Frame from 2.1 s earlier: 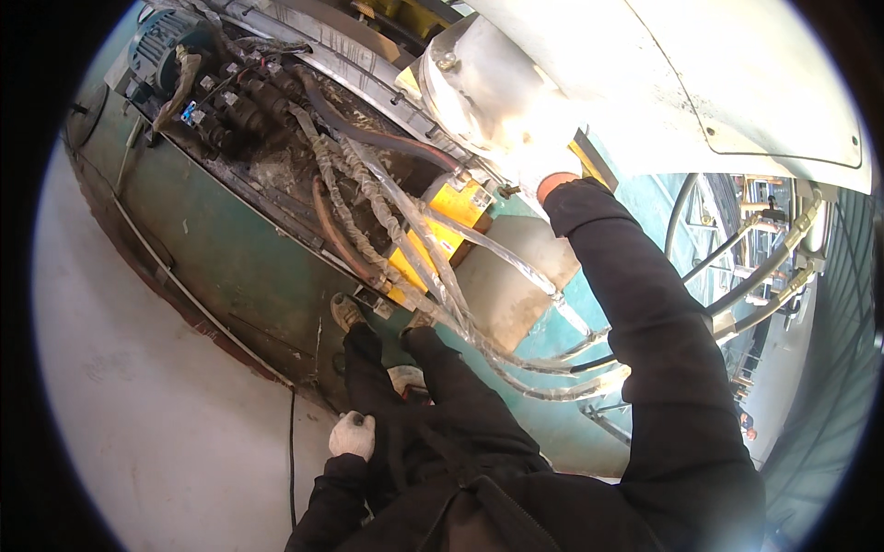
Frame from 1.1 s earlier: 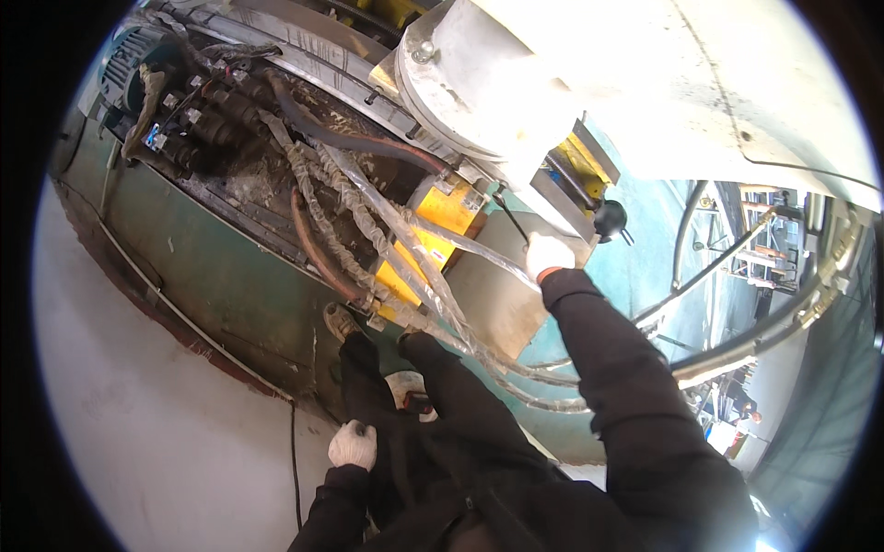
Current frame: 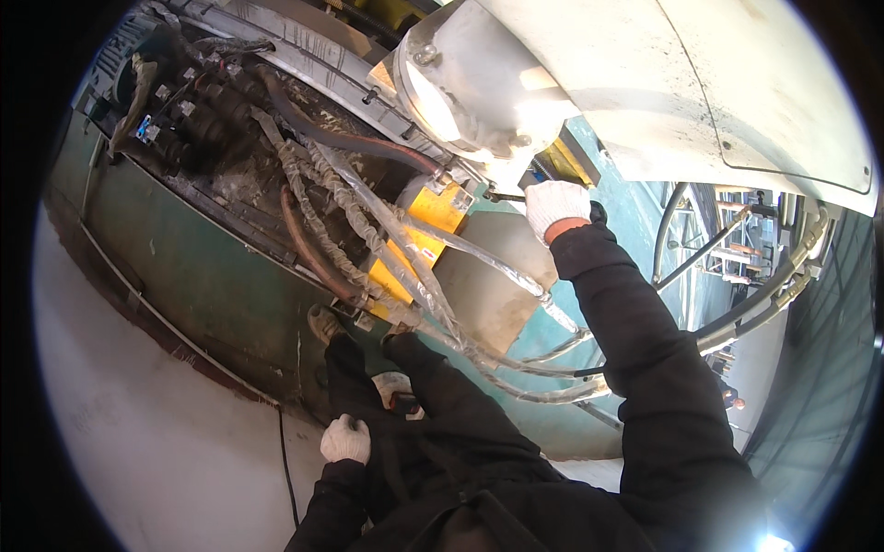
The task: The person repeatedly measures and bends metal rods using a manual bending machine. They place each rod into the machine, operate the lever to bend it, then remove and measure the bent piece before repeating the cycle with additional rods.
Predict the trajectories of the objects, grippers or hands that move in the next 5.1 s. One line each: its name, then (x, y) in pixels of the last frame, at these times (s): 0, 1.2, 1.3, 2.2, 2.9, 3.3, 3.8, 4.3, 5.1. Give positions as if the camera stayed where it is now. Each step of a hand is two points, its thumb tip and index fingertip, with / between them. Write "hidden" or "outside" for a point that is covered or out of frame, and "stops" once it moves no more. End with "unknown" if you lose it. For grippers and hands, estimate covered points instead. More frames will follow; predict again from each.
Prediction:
dark metal wrench: (517, 199) (506, 220) (515, 219) (490, 192) (510, 189) (507, 190) (504, 191) (500, 192) (501, 226)
left hand: (358, 421)/(352, 424) (353, 416)/(347, 419) (354, 414)/(349, 416) (356, 414)/(351, 417) (354, 405)/(350, 407) stops
right hand: (535, 200)/(538, 203) (512, 235)/(515, 233) (529, 234)/(530, 232) (490, 171)/(496, 168) (527, 186)/(534, 187) (494, 178)/(498, 173) (477, 168)/(482, 164) (513, 180)/(518, 181) (506, 238)/(512, 238)

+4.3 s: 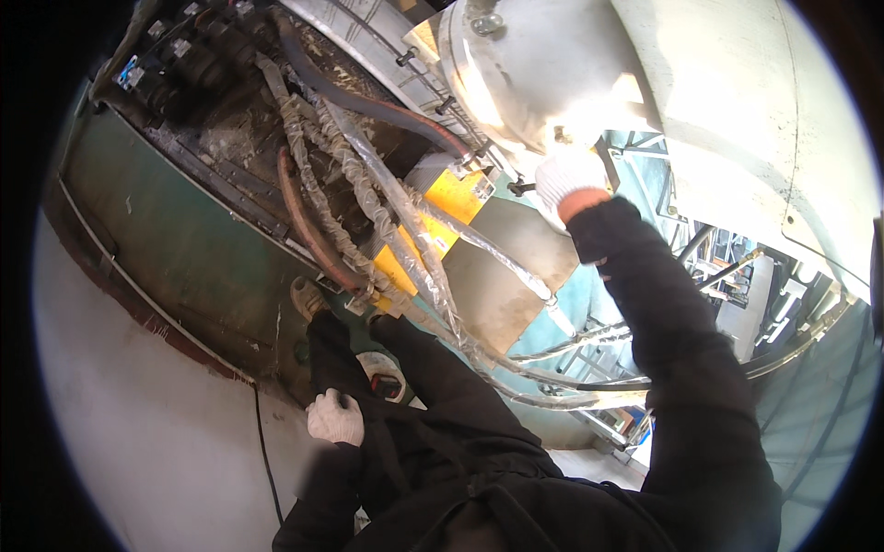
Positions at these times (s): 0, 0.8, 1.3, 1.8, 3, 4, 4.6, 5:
dark metal wrench: (528, 188) (515, 220) (540, 191) (517, 187) (535, 190) (503, 213) (546, 199) (535, 188)
right hand: (544, 178)/(548, 179) (519, 233)/(525, 234) (551, 194)/(564, 196) (525, 171)/(533, 167) (546, 190)/(553, 194) (492, 222)/(497, 230) (565, 208)/(571, 212) (552, 185)/(559, 187)

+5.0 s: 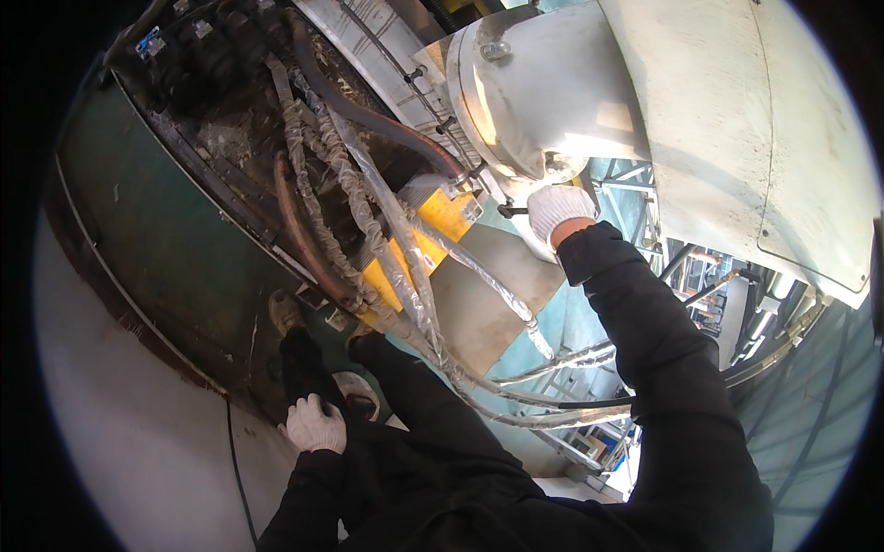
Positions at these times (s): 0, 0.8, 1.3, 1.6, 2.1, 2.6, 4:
dark metal wrench: (522, 211) (520, 212) (527, 215) (526, 215) (521, 237) (490, 243) hidden
left hand: (325, 404)/(318, 405) (326, 401)/(319, 401) (329, 400)/(321, 401) (330, 397)/(324, 398) (336, 394)/(329, 394) (327, 406)/(321, 404) (262, 389)/(250, 379)
right hand: (539, 209)/(545, 211) (534, 212)/(540, 214) (547, 227)/(552, 224) (544, 219)/(551, 221) (530, 256)/(546, 267) (484, 251)/(489, 263) (872, 268)/(863, 253)

